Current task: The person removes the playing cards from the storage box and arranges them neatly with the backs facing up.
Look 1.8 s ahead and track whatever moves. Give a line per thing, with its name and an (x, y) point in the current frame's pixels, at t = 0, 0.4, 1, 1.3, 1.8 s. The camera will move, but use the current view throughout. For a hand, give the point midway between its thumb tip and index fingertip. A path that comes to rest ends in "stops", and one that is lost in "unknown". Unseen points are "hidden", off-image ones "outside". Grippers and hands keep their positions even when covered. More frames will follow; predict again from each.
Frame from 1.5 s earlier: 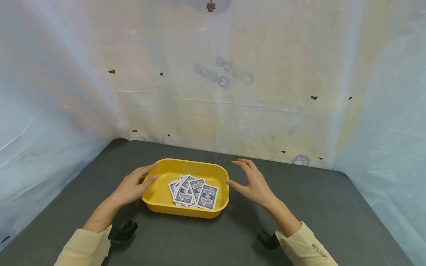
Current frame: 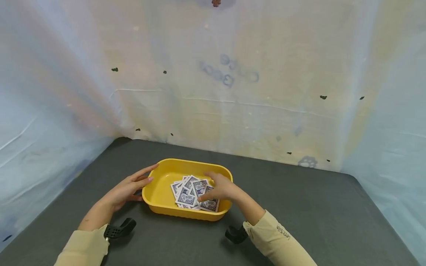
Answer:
blue-backed playing card: (210, 200) (207, 198) (201, 197) (198, 196) (200, 191)
right hand: (197, 186) (201, 198) (198, 196) (194, 193) (197, 185)

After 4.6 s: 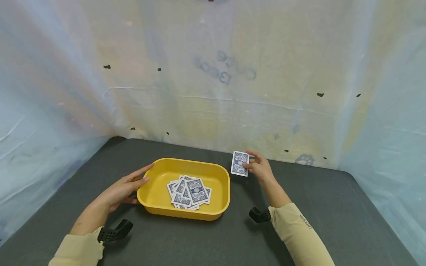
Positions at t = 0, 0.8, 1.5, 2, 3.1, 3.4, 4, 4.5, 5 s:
right hand: (243, 158) (248, 162) (248, 166) (248, 167) (234, 165) (230, 163) (217, 166) (202, 175) (193, 181)

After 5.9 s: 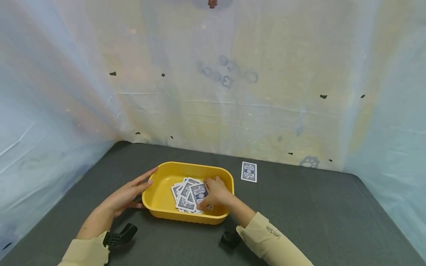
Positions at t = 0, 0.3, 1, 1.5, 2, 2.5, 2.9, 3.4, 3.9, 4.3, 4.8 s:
blue-backed playing card: (202, 195) (202, 194) (200, 194) (204, 185) (215, 175) (228, 170) (238, 168) (250, 168) (256, 170) (262, 171) (268, 173)
right hand: (197, 195) (198, 192) (199, 188) (204, 177) (216, 168) (230, 164) (240, 162) (252, 162) (259, 165) (265, 167) (270, 169)

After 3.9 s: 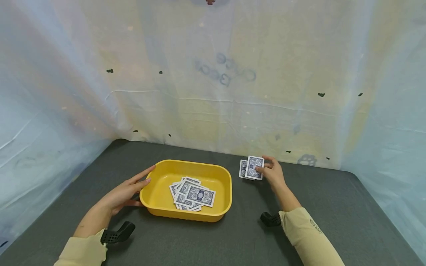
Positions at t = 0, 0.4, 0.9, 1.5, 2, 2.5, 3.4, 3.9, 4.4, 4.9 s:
blue-backed playing card: (254, 168) (260, 169) (266, 171) stops
right hand: (257, 163) (263, 165) (268, 167) (268, 169) (264, 165) (250, 160) (224, 164) (206, 173) (196, 180) (192, 191)

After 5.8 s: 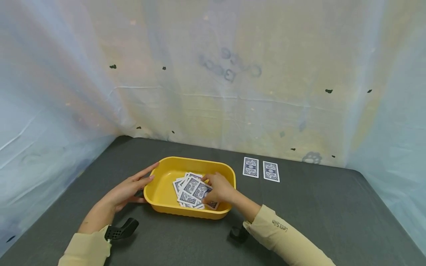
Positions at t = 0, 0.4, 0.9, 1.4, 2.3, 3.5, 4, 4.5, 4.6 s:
blue-backed playing card: (206, 196) (203, 197) (205, 189) (214, 178) (231, 168) (257, 168) (267, 169) (277, 170) (279, 170)
right hand: (198, 193) (199, 190) (202, 183) (214, 172) (234, 160) (261, 162) (272, 164) (281, 165) (284, 166)

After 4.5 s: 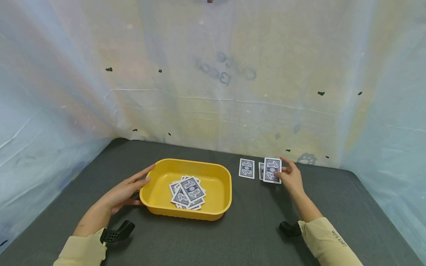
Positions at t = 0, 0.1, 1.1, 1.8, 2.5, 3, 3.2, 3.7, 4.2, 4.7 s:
blue-backed playing card: (272, 171) (274, 171) (288, 172) (287, 175) stops
right hand: (277, 166) (279, 167) (291, 169) (290, 173) (288, 175) (277, 167) (269, 165) (247, 162) (225, 162) (203, 167)

